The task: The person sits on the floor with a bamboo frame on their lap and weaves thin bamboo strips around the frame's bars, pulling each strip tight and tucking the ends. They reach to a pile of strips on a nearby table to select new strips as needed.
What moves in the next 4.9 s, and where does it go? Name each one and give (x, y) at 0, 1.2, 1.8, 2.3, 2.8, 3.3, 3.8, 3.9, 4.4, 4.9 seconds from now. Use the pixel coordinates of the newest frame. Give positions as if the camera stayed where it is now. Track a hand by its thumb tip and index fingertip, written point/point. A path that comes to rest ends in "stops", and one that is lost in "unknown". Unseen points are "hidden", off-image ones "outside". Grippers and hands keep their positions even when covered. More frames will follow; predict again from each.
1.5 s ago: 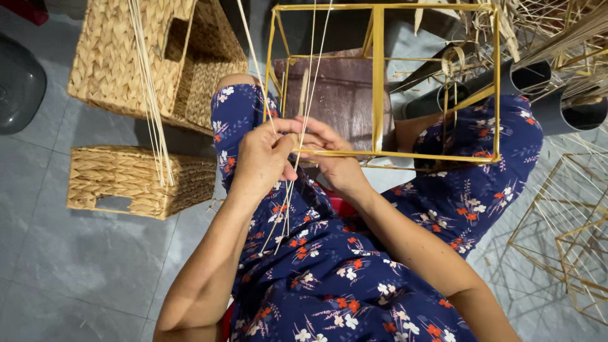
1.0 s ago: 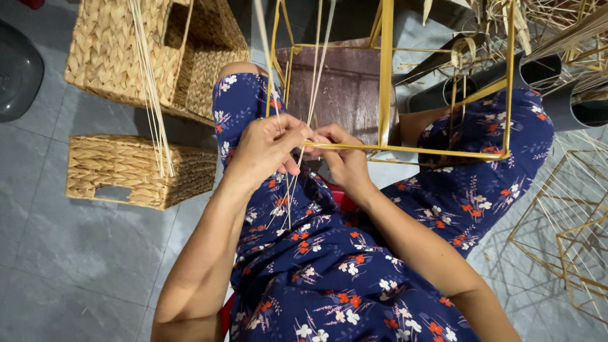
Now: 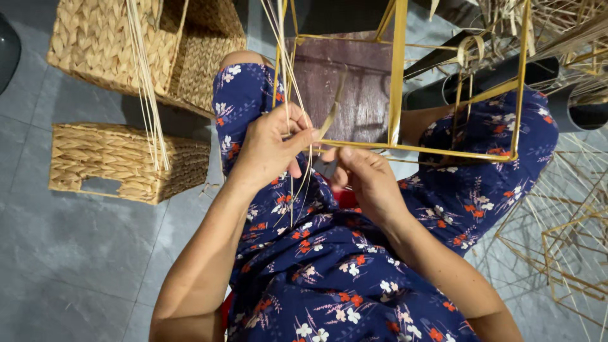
short flat dried strip: (334, 106) (344, 114) (347, 144) (337, 141) (334, 127) (335, 115) (338, 109) stops
left hand: (315, 132)/(308, 131) (324, 132)/(312, 129) (322, 129)/(313, 129) (311, 140)/(307, 96) (326, 129)/(327, 123) (318, 130)/(320, 122) (317, 172)/(329, 173) (322, 169)/(333, 171) (142, 75)/(137, 73) (142, 81)/(137, 84)
right hand: (344, 150)/(329, 153) (344, 155)/(346, 128) (335, 151)/(330, 143) (358, 138)/(352, 147) (350, 100)/(345, 116) (333, 131)/(342, 126) (337, 118)/(344, 120) stops

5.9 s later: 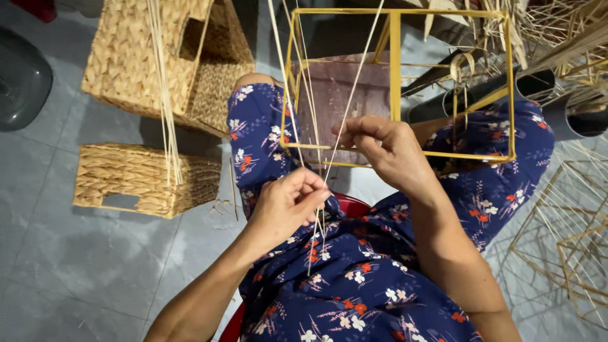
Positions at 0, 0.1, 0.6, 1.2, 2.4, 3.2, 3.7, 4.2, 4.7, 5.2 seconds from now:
yellow rectangular basket frame: (395, 84) (396, 84) (395, 78) (394, 81) (393, 90) (391, 86) (389, 83) (392, 82) (383, 85) (373, 99)
short flat dried strip: (344, 141) (343, 143) (338, 138) (335, 123) (332, 122) (329, 131) (329, 149) (341, 159) (326, 143) (319, 149)
thin pale bamboo stick: (349, 105) (349, 98) (365, 101) hidden (337, 116) (337, 115) (340, 108) (318, 113) (298, 81) (269, 69)
left hand: (326, 194)/(323, 192) (333, 191)/(329, 189) (327, 147)/(321, 122) (332, 140)/(328, 145) (329, 140)/(322, 133) (326, 139)/(330, 131) (326, 140)/(333, 142) (330, 144)/(332, 143) (322, 148)/(322, 147) (315, 159)/(315, 163)
right hand: (359, 139)/(342, 130) (355, 142)/(342, 134) (346, 131)/(342, 134) (551, 48)/(513, 63) (338, 176)/(336, 185) (338, 174)/(328, 170) (329, 150)/(321, 139) (351, 165)/(343, 178) (382, 140)/(365, 141) outside

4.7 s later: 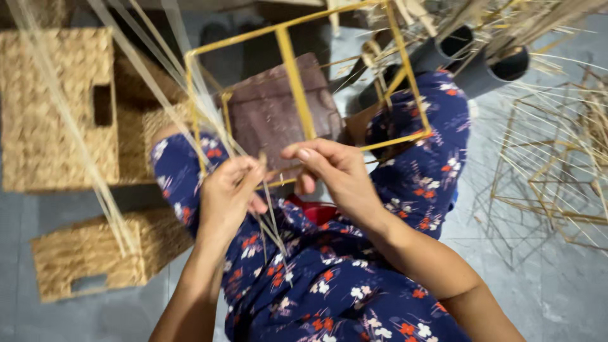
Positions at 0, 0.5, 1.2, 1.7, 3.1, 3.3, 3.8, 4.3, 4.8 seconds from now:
yellow rectangular basket frame: (298, 93) (297, 106) (297, 154) (299, 140) (300, 89) (298, 90) stops
short flat dried strip: (263, 163) (260, 170) (260, 221) (262, 208) (287, 189) (288, 189) (288, 192) hidden hidden
long flat dried strip: hidden hidden hidden hidden (324, 165) (322, 165) (321, 168) (362, 162) (351, 167)
thin pale bamboo stick: (214, 114) (182, 110) (140, 160) (144, 148) (253, 124) stops
left hand: (260, 170)/(261, 167) (258, 182)/(261, 185) (260, 227)/(255, 228) (261, 214)/(257, 216) (269, 181)/(274, 167) (272, 172)/(274, 167) stops
right hand: (304, 150)/(290, 154) outside outside outside (378, 157)/(372, 150) (373, 156)/(367, 151) (356, 168)/(352, 155) (287, 178)/(280, 172) (284, 154)/(291, 148)

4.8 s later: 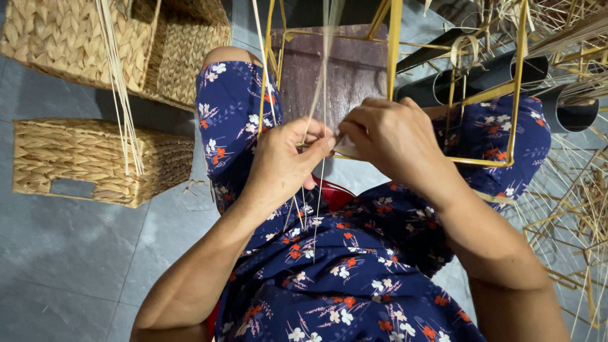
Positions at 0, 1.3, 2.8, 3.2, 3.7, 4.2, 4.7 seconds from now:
long flat dried strip: (418, 166) (416, 168) (456, 55) (345, 68) (334, 158) (384, 137) (350, 66)
left hand: (331, 140)/(330, 139) (314, 146)/(317, 116) (331, 146)/(324, 128) (343, 135)/(329, 130) (335, 132)/(333, 141) (341, 144)/(342, 141) (335, 129)/(333, 134)
right hand: (348, 126)/(358, 123) (339, 169)/(329, 180) (345, 114)/(335, 104) (370, 165)/(362, 155) (331, 161)/(326, 157) (403, 120)/(382, 124) (348, 131)/(357, 118)

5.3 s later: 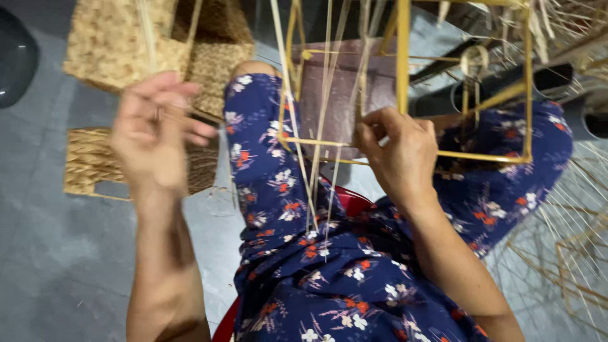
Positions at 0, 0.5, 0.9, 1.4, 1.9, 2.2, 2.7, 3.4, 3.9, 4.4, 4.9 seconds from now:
long flat dried strip: (364, 62) (363, 23) (358, 24) (359, 33) (386, 67) (386, 70) (381, 84) (359, 80) (355, 85) (354, 87) (343, 169)
thin pale bamboo stick: (353, 95) (366, 67) (365, 68) (364, 67) (358, 86) (358, 77) (355, 80) (352, 88) (346, 98) (345, 100) (348, 96)
thin pale bamboo stick: hidden hidden (144, 75) (141, 69) (378, 114) (382, 97) (390, 100) (377, 105) (369, 107) (363, 111) (365, 99)
left hand: (177, 101)/(173, 87) (154, 96)/(148, 101) (146, 103)/(146, 101) (139, 125)/(139, 114) (331, 199)/(333, 194) (331, 160)/(329, 134) (350, 143)/(346, 149) (351, 137)/(344, 139) (346, 133)/(344, 134) (351, 133)/(342, 127) (353, 134)/(362, 136)
right hand: (361, 129)/(368, 128) (364, 124)/(371, 118) (364, 123)/(371, 115) (361, 123)/(361, 116) (371, 137)/(359, 127) (367, 125)/(359, 131) (375, 118)/(367, 126) (460, 36)/(447, 42) (368, 83)/(368, 87) (417, 118)/(404, 131) (341, 149)/(342, 133)

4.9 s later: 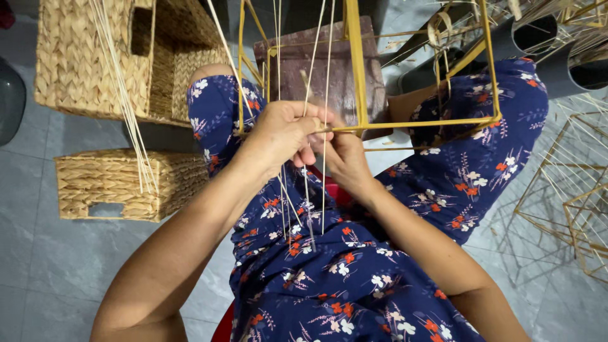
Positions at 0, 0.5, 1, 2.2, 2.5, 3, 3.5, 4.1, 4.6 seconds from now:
long flat dried strip: (321, 157) (342, 147) (355, 79) (379, 91) (367, 63) (351, 45) (372, 42) (359, 47) (367, 34)
thin pale bamboo stick: (310, 81) (315, 81) (306, 78) (309, 74) (298, 70) (299, 67) (291, 63) (290, 70) (311, 69)
thin pale bamboo stick: (328, 81) (316, 88) (305, 88) (321, 79) (335, 74) (330, 72) (318, 69) (325, 74) (339, 66)
left hand: (321, 119)/(332, 120) (321, 116)/(328, 126) (332, 124)/(322, 121) (326, 139)/(320, 90) (345, 125)/(343, 125) (338, 125)/(343, 122) (338, 124)/(338, 125) (324, 120)/(332, 107) (105, 95)/(103, 100)
right hand: (316, 137)/(315, 120) (350, 153)/(344, 165) (396, 108)/(367, 111) (396, 92)/(380, 101) (421, 56)/(401, 58) (363, 96)/(348, 79) (360, 61)/(366, 67) (350, 47)/(356, 58) (358, 43)/(361, 53)

